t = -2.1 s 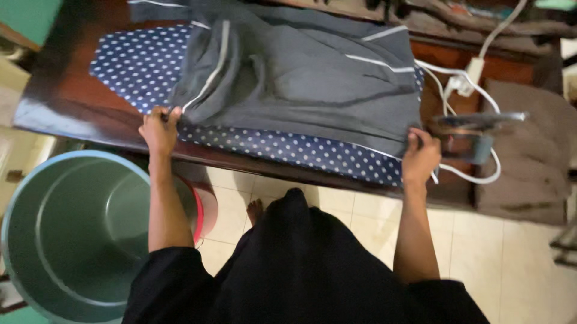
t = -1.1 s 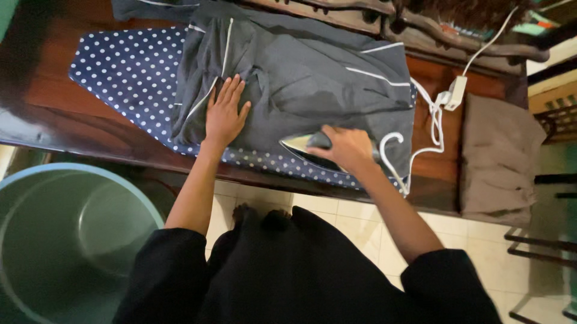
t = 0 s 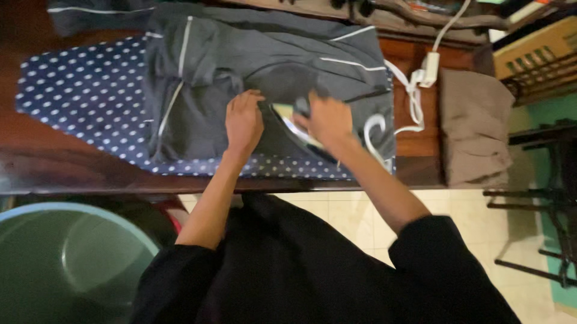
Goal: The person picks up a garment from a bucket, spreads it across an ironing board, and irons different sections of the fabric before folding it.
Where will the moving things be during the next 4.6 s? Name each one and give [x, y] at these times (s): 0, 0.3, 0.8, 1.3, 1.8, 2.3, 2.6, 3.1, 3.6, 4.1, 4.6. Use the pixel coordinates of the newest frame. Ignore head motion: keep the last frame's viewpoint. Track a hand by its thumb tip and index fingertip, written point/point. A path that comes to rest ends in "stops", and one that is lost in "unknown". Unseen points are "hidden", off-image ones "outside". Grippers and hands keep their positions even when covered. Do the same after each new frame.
gray shirt with white piping: [266, 86] [266, 86] [266, 86] [266, 86] [266, 86] [268, 92] [281, 93] [270, 94] [263, 94] stops
gray electric iron with white cord: [311, 131] [377, 130] [366, 133] [337, 115] [338, 82] [353, 77] stops
left hand: [255, 107]/[259, 97] [265, 110]/[264, 96] [245, 118]/[246, 102] [174, 127]/[160, 109] [160, 127]/[154, 113] [180, 125]/[151, 99] [175, 128]/[171, 107] [183, 143]/[188, 137] [242, 91]/[232, 82] [250, 111]/[252, 97] [251, 132]/[238, 91]
right hand: [293, 119]/[315, 101] [361, 117]/[391, 116] [346, 131]/[368, 113] [319, 105]/[342, 88] [309, 66]/[323, 32] outside [401, 45]/[385, 52] [375, 104]/[387, 92] [363, 113]/[373, 111] [362, 123]/[375, 118] [368, 79]/[378, 69]

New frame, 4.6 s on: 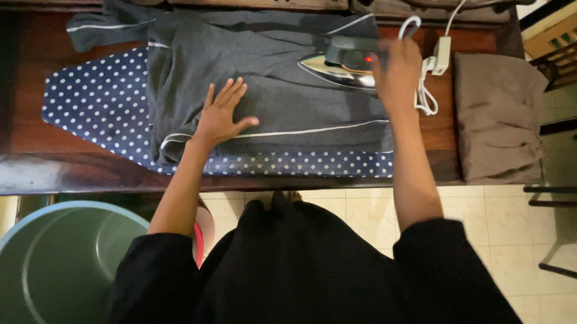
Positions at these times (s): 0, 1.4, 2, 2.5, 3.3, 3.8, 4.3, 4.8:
gray electric iron with white cord: [350, 63] [267, 114] [319, 119] [358, 120] [331, 116] [404, 126] [491, 108] [478, 110]
left hand: [257, 127]/[243, 87] [203, 109]/[198, 93] [272, 94]/[268, 79] [279, 102]/[273, 80] [260, 87]/[253, 68] [265, 95]/[256, 75] [291, 100]/[289, 80] [376, 134]/[389, 114]
right hand: [376, 64]/[387, 52] [249, 107]/[268, 86] [302, 100]/[323, 94] [343, 102]/[367, 96] [312, 108]/[329, 97] [406, 101]/[413, 103] [492, 109]/[504, 105] [480, 119]/[491, 117]

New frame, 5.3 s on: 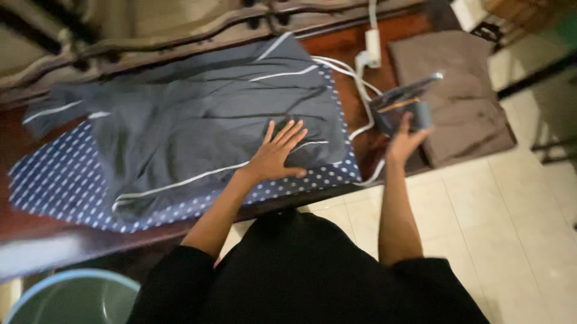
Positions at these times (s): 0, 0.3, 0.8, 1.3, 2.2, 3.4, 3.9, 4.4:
gray shirt with white piping: [216, 124] [216, 124] [216, 124] [218, 135] [212, 158] [191, 157] [206, 153] [226, 147]
gray electric iron with white cord: [404, 106] [394, 118] stops
left hand: [300, 172]/[301, 130] [167, 200]/[174, 159] [136, 190]/[124, 164] [102, 107]/[98, 113] [83, 201]/[77, 204] [100, 164]/[104, 167] [109, 157]/[111, 155] [202, 186]/[173, 147]
right hand: [408, 116]/[426, 117] [307, 170]/[301, 142] [301, 150]/[305, 122] [286, 50]/[291, 48] [339, 146]/[341, 140] [149, 87]/[136, 83] [295, 99]/[287, 88] [341, 115]/[347, 109]

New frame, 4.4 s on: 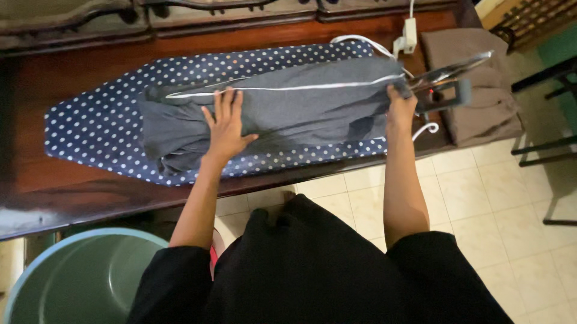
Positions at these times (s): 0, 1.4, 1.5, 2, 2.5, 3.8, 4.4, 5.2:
gray shirt with white piping: [275, 108] [268, 112] [268, 112] [268, 112] [268, 112] [271, 90] [329, 90] [242, 86]
gray electric iron with white cord: [444, 87] [279, 115] [269, 109] [270, 109] [333, 110] [416, 110] [444, 76] [318, 77]
left hand: [258, 136]/[240, 93] [236, 118]/[206, 94] [237, 124]/[202, 93] [239, 129]/[199, 87] [243, 125]/[206, 95] [257, 92]/[229, 83] [297, 73]/[278, 68] [264, 131]/[242, 131]
right hand: [390, 87]/[395, 83] [259, 110]/[277, 93] [249, 103]/[268, 86] [256, 98]/[274, 82] [322, 95]/[341, 84] [405, 92]/[427, 89] [433, 70]/[456, 63] [306, 74]/[323, 58]

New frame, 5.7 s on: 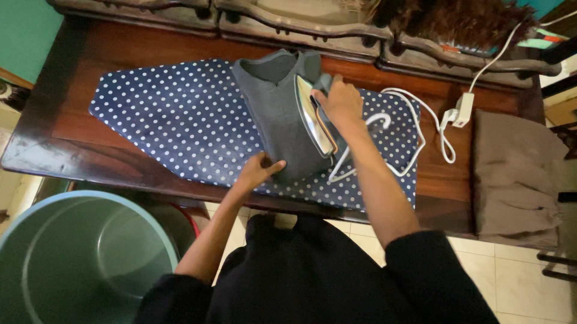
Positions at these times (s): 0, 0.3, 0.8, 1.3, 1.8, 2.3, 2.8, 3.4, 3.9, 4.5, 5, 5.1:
gray shirt with white piping: [287, 115] [289, 116] [289, 116] [290, 115] [297, 84] [326, 123] [326, 123] [326, 123] [326, 123] [326, 123] [344, 137] [369, 135]
gray electric iron with white cord: [322, 114] [327, 137] [336, 122] [403, 142] [403, 142] [396, 144] [356, 128] [358, 122] [373, 151] [390, 147] [408, 155] [408, 155]
left hand: [282, 161]/[268, 160] [264, 91]/[248, 91] [259, 98]/[253, 97] [262, 107]/[259, 118] [322, 62]/[327, 30] [275, 118]/[269, 107] [300, 95]/[289, 83] [293, 101]/[290, 78] [293, 102]/[290, 80] [295, 101]/[283, 82] [326, 119]/[326, 110] [348, 126]/[350, 115]
right hand: [311, 95]/[335, 90] [317, 116]/[342, 109] [330, 95]/[353, 93] [318, 118]/[336, 94] [341, 86]/[343, 56] [401, 137]/[416, 118] [357, 116]/[377, 113] [359, 100]/[389, 96] [374, 122]/[396, 124] [387, 147]/[410, 113] [324, 150]/[365, 117] [337, 165]/[391, 124]

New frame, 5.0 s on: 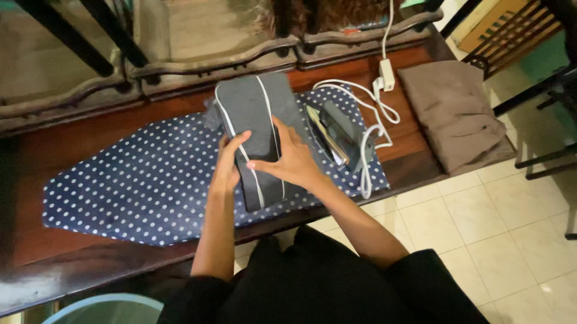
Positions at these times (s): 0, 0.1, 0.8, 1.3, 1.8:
gray shirt with white piping: [261, 140] [270, 128] [503, 216] [543, 73] [467, 97]
left hand: [247, 132]/[247, 125] [260, 129]/[262, 120] [407, 174]/[403, 169] [495, 96]/[459, 74] [421, 114]/[398, 111]
right hand: [255, 159]/[276, 116] [266, 166]/[295, 111] [529, 220]/[497, 199] [545, 100]/[529, 88] [471, 90]/[487, 70]

